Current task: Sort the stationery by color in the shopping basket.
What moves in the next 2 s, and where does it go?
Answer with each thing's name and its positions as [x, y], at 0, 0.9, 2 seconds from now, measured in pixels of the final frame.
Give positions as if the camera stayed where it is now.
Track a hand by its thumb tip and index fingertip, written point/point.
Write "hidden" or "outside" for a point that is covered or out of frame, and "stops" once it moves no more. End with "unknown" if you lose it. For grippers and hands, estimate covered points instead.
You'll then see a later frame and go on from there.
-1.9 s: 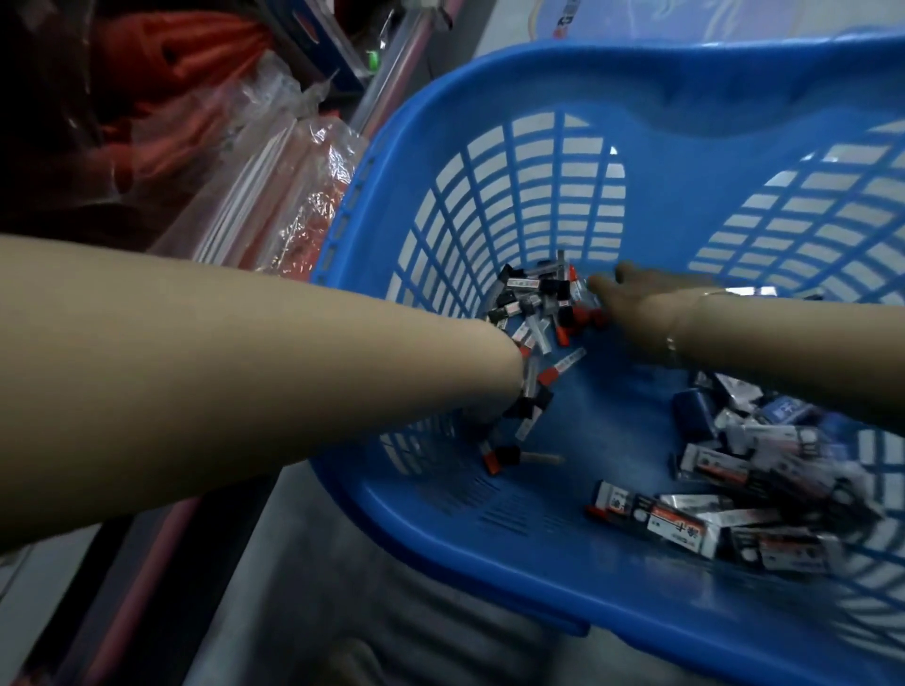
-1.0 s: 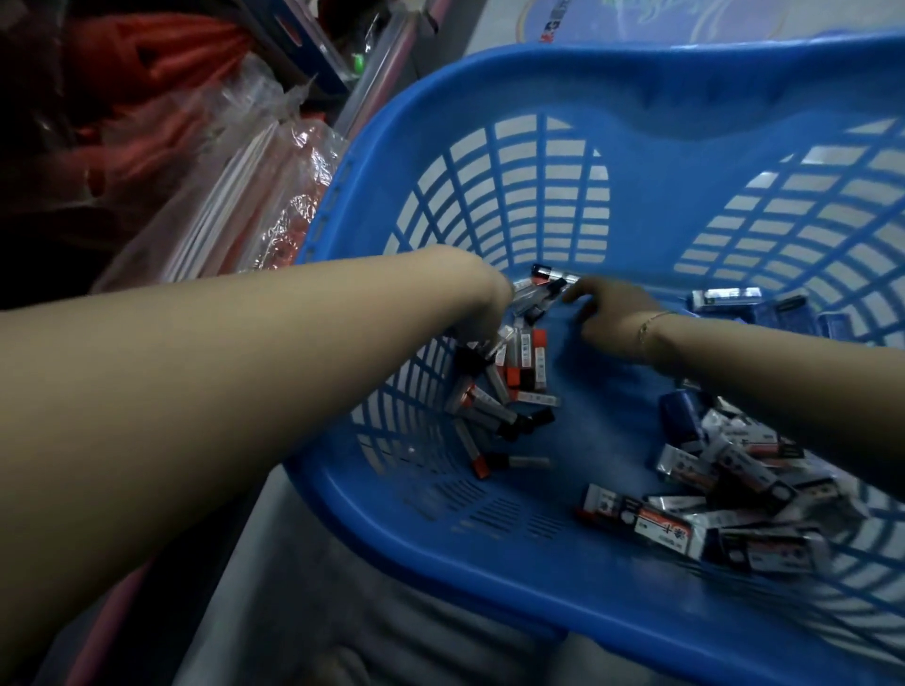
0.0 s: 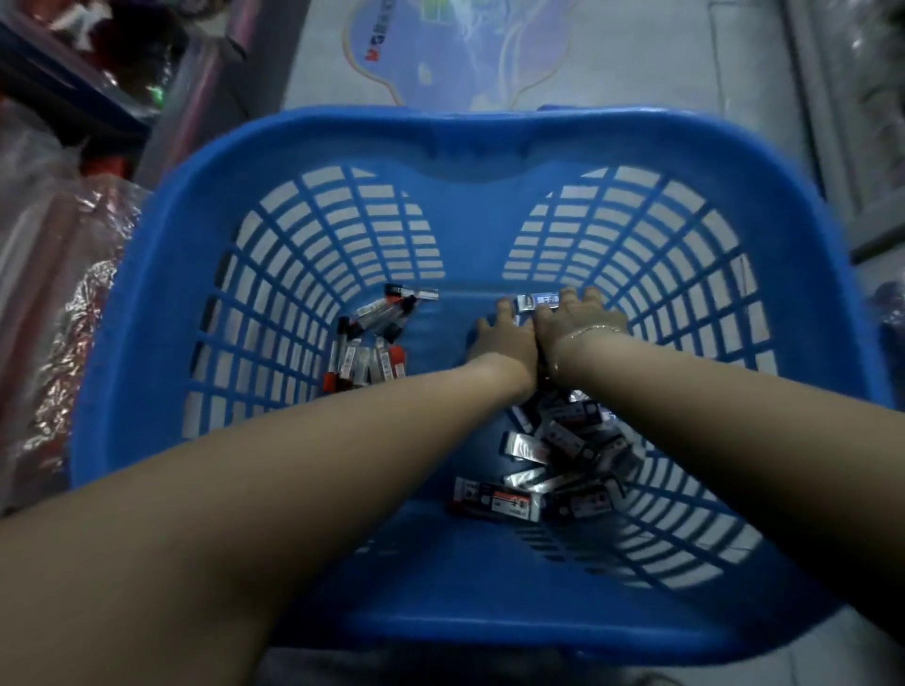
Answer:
left hand: [542, 354]/[536, 316] [550, 416]/[526, 337] [531, 344]/[522, 325]
right hand: [538, 374]/[543, 300] [572, 412]/[560, 317] [528, 385]/[594, 301]

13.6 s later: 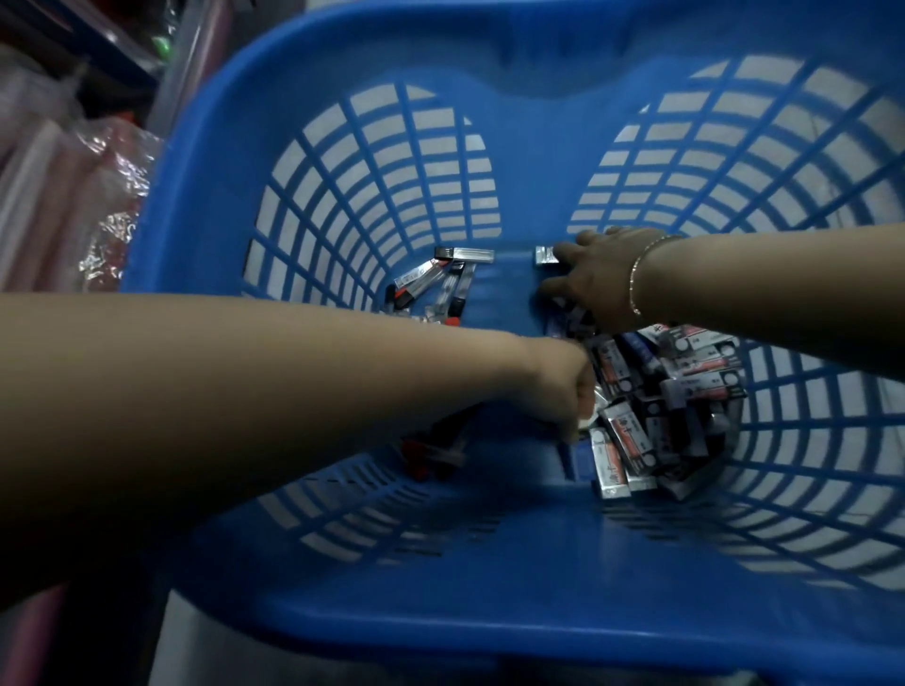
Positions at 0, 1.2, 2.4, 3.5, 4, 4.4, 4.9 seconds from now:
bunch of red-capped pencil lead tubes: hidden [459, 318] [443, 336] [482, 298] [485, 293] hidden hidden
pile of blue-sleeved erasers: [608, 318] [626, 284] stops
left hand: [570, 432]/[580, 412] [426, 359]/[405, 342] [408, 325]/[412, 329] [452, 299]/[460, 306] [402, 352]/[410, 357] [394, 347]/[389, 331] [390, 353]/[379, 322]
right hand: [575, 321]/[532, 288] [434, 336]/[470, 288] [418, 338]/[436, 316] [433, 291]/[445, 301] [482, 344]/[496, 319] [446, 345]/[430, 326] [468, 334]/[424, 325]

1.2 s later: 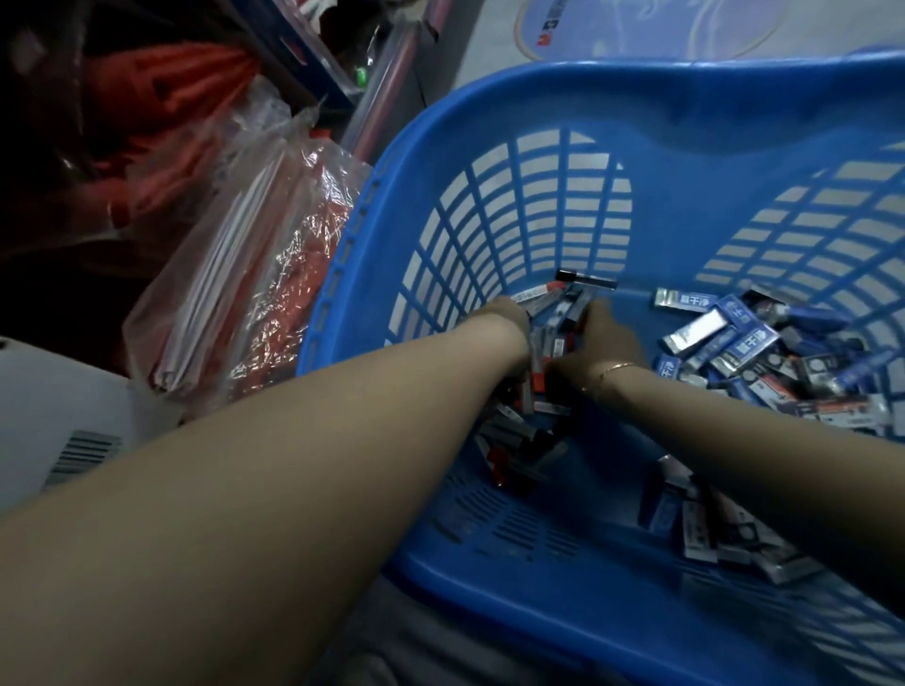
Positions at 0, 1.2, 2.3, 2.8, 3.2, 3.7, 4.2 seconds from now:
bunch of red-capped pencil lead tubes: [563, 344] [544, 358] [595, 332] [594, 325] hidden hidden hidden
left hand: [524, 377]/[507, 357] [516, 343]/[517, 346] [564, 328]/[571, 336] [506, 367]/[513, 373] [497, 360]/[494, 344] [492, 365]/[487, 334] [497, 361]/[490, 343]
right hand: [536, 356]/[578, 317] [521, 357]/[541, 338] [547, 317]/[558, 328] [582, 374]/[600, 352] [546, 368]/[533, 346] [570, 362]/[528, 344] [549, 360]/[526, 345]

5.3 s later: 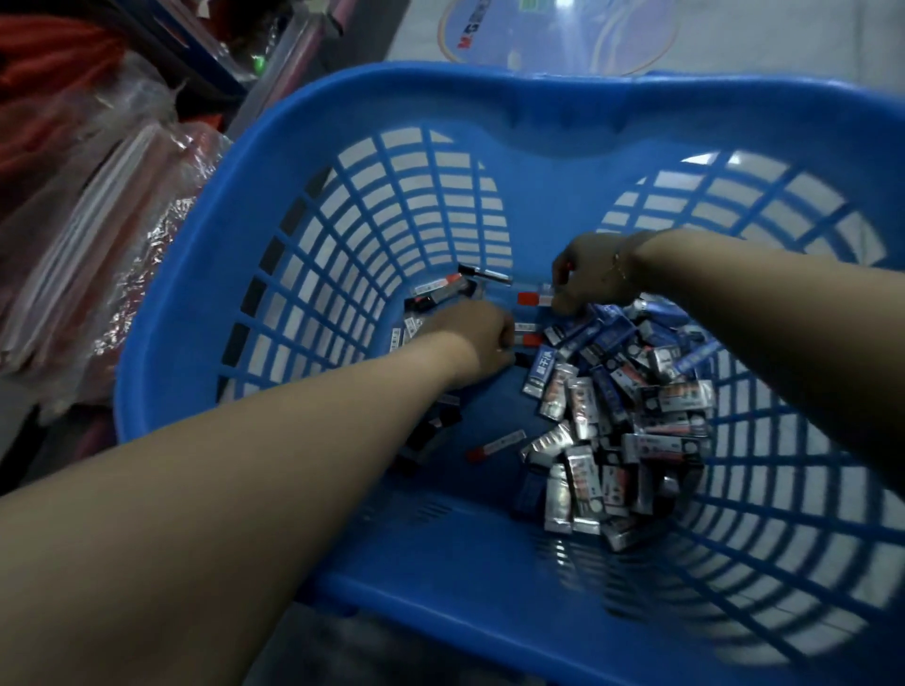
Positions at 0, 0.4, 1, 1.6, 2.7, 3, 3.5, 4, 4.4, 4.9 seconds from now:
bunch of red-capped pencil lead tubes: [544, 298] [549, 298] [558, 298] [426, 292] [451, 332] [463, 318] [484, 327] [507, 337] [506, 317] [490, 334]
bunch of red-capped pencil lead tubes: [520, 337] [528, 339] [455, 332] [367, 324] [408, 316] [412, 311] [400, 282] [422, 300] [420, 298] [415, 312]
left hand: [512, 351]/[504, 350] [527, 332]/[516, 320] [500, 442]/[485, 426] [373, 330]/[361, 357] [419, 346]/[400, 341] [405, 336]/[394, 336] [394, 307]/[385, 310] [405, 317]/[390, 296] [419, 302]/[405, 295] [420, 326]/[397, 341]

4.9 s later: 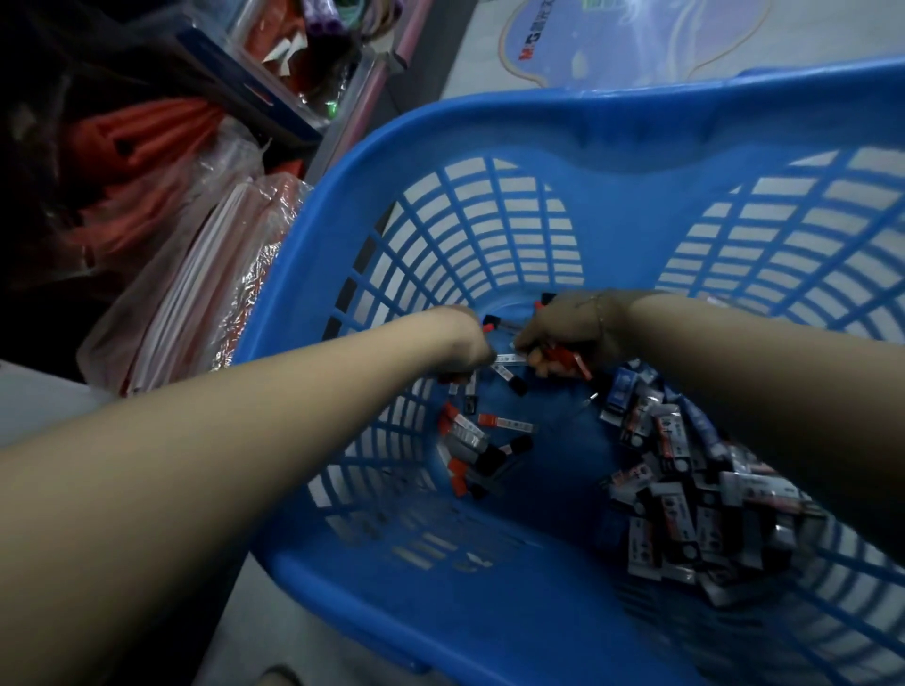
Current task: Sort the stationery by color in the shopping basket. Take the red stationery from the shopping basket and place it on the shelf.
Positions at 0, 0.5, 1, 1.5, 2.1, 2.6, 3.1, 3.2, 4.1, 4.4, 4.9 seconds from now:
bunch of red-capped pencil lead tubes: [563, 358] [533, 332] [497, 403] [532, 355] [552, 372] [575, 376] [566, 401] [566, 402] hidden hidden hidden
bunch of red-capped pencil lead tubes: [484, 337] [459, 352] [478, 410] [480, 432] [478, 438] [472, 386] [474, 451] [472, 443] hidden hidden hidden
left hand: [489, 350]/[466, 367] [484, 340]/[477, 372] [468, 438]/[485, 400] [466, 455]/[485, 409] [468, 450]/[482, 435] [493, 427]/[478, 407] [472, 438]/[478, 423] [472, 438]/[463, 424] unknown
right hand: [516, 348]/[529, 358] [509, 324]/[522, 338] [507, 435]/[503, 407] [547, 397]/[554, 382] [538, 392]/[548, 387] [558, 390]/[570, 391] [549, 414]/[566, 415] [547, 413]/[563, 415] unknown

